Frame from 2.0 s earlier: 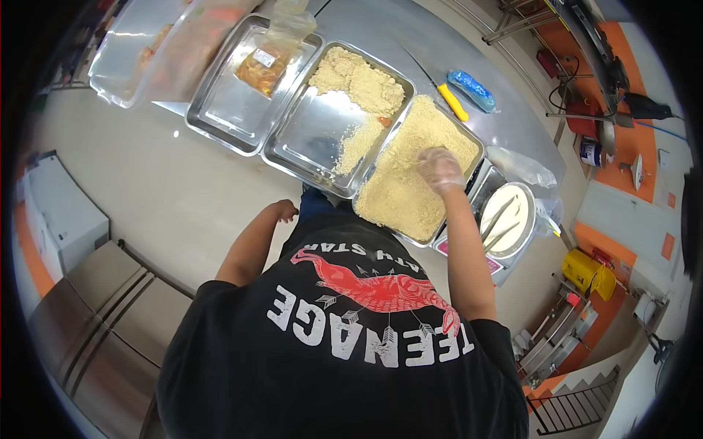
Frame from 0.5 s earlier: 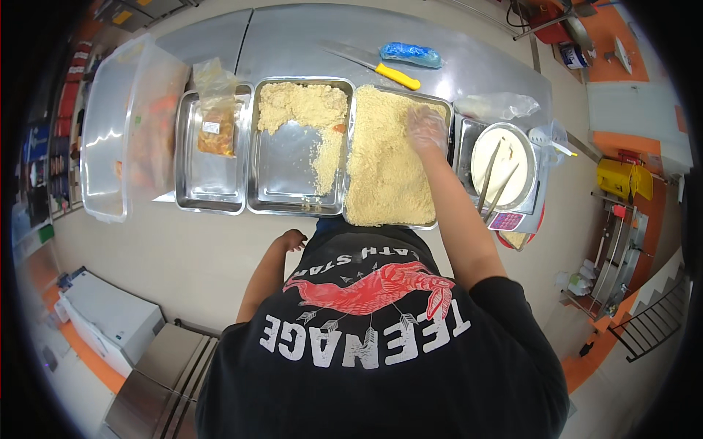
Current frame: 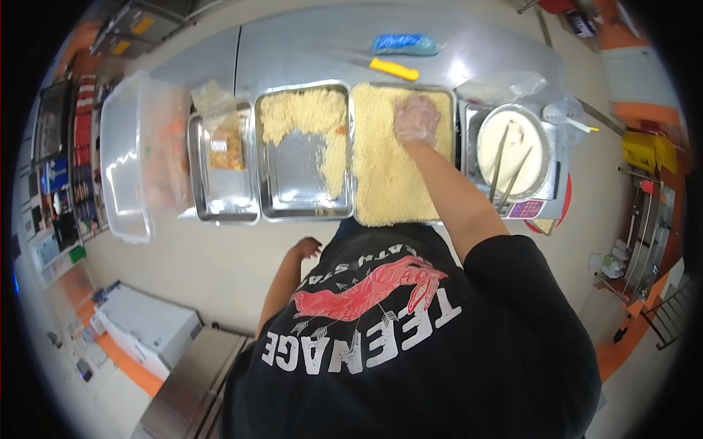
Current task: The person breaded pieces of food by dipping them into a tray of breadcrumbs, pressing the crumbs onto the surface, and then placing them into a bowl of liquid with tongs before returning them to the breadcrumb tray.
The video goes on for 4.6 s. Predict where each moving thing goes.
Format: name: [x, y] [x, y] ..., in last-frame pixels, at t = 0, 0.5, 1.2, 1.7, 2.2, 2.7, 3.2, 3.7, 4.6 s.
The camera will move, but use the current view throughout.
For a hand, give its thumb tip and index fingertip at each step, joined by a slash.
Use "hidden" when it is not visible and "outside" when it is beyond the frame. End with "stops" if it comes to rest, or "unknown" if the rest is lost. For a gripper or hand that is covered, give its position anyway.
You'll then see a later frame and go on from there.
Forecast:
left hand: [316, 247]/[321, 245] [320, 247]/[324, 247] [323, 244]/[327, 243] [324, 238]/[326, 238] [322, 240]/[323, 244] [331, 242]/[332, 247] [321, 250]/[323, 248] [319, 238]/[322, 239] [332, 243]/[335, 244]
right hand: [401, 101]/[414, 102] [412, 107]/[422, 105] [375, 154]/[387, 147] [422, 93]/[433, 100] [407, 88]/[422, 97] [422, 83]/[431, 93] [409, 100]/[428, 96] [412, 108]/[430, 103] [417, 111]/[427, 107]

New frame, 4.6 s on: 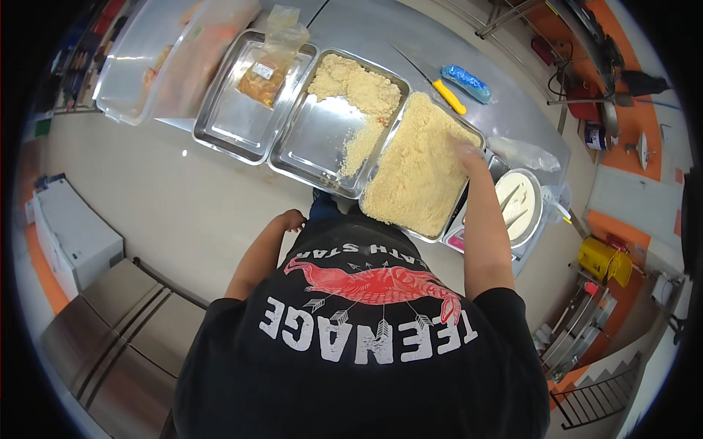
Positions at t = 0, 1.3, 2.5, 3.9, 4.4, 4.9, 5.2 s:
breadcrumb-coated piece of food: [457, 151] [459, 157] [436, 155] hidden hidden hidden hidden
left hand: [303, 222]/[304, 225] [290, 207]/[287, 211] [290, 202]/[285, 205] [295, 217]/[295, 222] [286, 220]/[287, 222] [294, 208]/[294, 211] [288, 213]/[289, 217]
right hand: [449, 140]/[455, 141] [452, 151]/[460, 142] [440, 161]/[448, 162] [425, 106]/[433, 94] [412, 129]/[412, 115] [424, 159]/[433, 155] [447, 157]/[456, 156]

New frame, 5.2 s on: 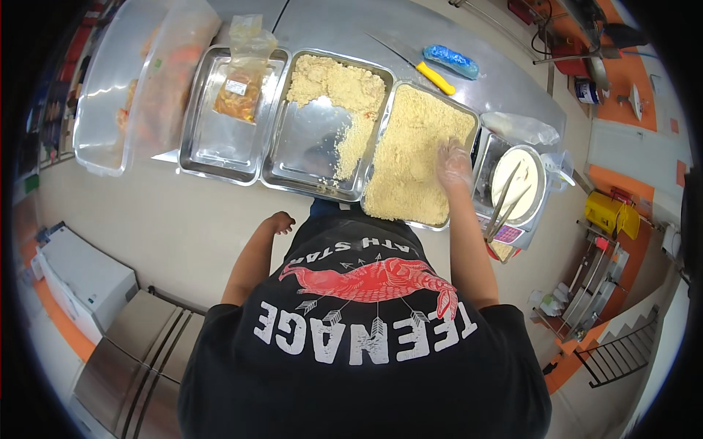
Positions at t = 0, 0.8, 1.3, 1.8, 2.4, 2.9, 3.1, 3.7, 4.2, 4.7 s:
breadcrumb-coated piece of food: hidden hidden hidden hidden hidden hidden hidden hidden [448, 150] [438, 166]
left hand: [291, 222]/[293, 224] [298, 218]/[299, 220] [294, 216]/[292, 220] [295, 213]/[292, 218] [292, 229]/[292, 230] [304, 225]/[308, 223] [304, 226]/[305, 228] [297, 219]/[298, 220] [297, 218]/[293, 222] [285, 225]/[283, 228]
right hand: [441, 143]/[450, 140] [440, 137]/[459, 137] [420, 190]/[433, 193] [446, 164]/[454, 170] [444, 122]/[449, 129] [426, 136]/[446, 127] [425, 134]/[446, 124] [422, 137]/[444, 127] [441, 134]/[438, 138] [442, 148]/[437, 148]

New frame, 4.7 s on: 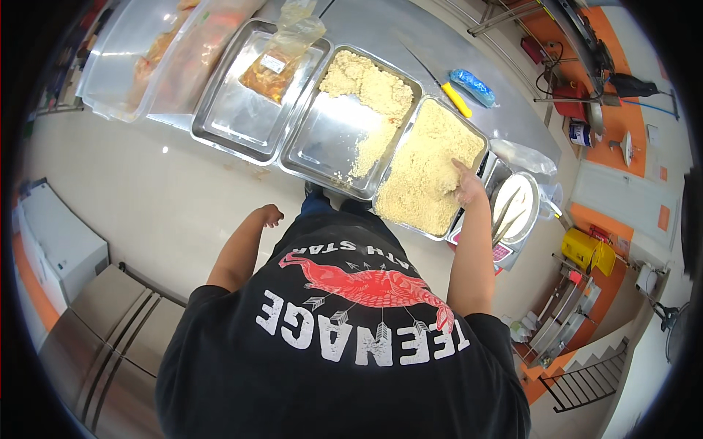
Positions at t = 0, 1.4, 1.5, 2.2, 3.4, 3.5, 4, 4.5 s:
breadcrumb-coated piece of food: [447, 179] [430, 161] [430, 161] [430, 161] hidden hidden hidden hidden
left hand: [281, 217]/[278, 220] [275, 204]/[272, 207] [274, 206]/[271, 209] [283, 191]/[278, 194] [280, 214]/[279, 217] [286, 208]/[284, 211] [283, 213]/[281, 216] [283, 195]/[280, 199]
right hand: [453, 163]/[447, 163] [423, 185]/[440, 186] [423, 189]/[440, 192] [442, 180]/[450, 179] [445, 118]/[457, 116] [451, 121]/[462, 121] [418, 204]/[432, 207] [436, 195]/[442, 198]

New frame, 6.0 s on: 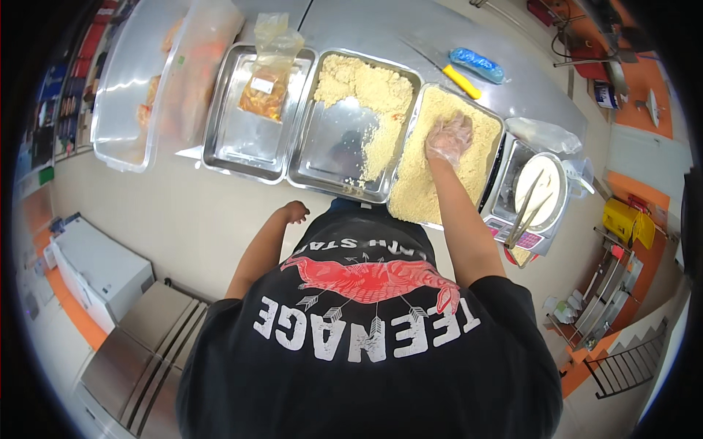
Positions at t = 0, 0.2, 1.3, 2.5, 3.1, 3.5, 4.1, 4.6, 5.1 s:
breadcrumb-coated piece of food: hidden hidden hidden hidden [469, 158] [467, 163] [455, 168] [493, 166] [456, 144]
right hand: [442, 118]/[462, 112] [430, 143]/[440, 129] [408, 194]/[409, 184] [445, 133]/[471, 122] [471, 143]/[479, 154] [468, 144]/[460, 145] [453, 162]/[455, 151] [494, 157]/[500, 146] [440, 166]/[450, 151]

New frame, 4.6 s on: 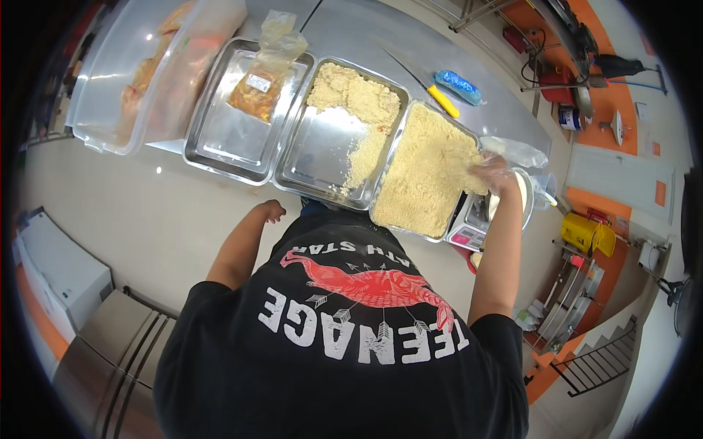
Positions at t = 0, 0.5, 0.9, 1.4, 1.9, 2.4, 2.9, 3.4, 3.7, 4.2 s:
breadcrumb-coated piece of food: [470, 176] [434, 156] [434, 156] [434, 156] hidden hidden hidden hidden hidden hidden
left hand: [282, 213]/[278, 216] [276, 213]/[273, 217] [275, 215]/[272, 218] [283, 212]/[279, 216] [281, 220]/[277, 224] [281, 228]/[279, 232] [286, 221]/[285, 224] [282, 215]/[280, 220] [286, 218]/[283, 223] [274, 222]/[274, 225]
right hand: [471, 167]/[476, 158] [419, 175]/[429, 163] [426, 195]/[432, 188] [431, 176]/[439, 170] [453, 127]/[456, 129] [412, 117]/[426, 107] [450, 131]/[461, 131] [437, 134]/[438, 145] [442, 119]/[448, 125] [443, 131]/[448, 135]

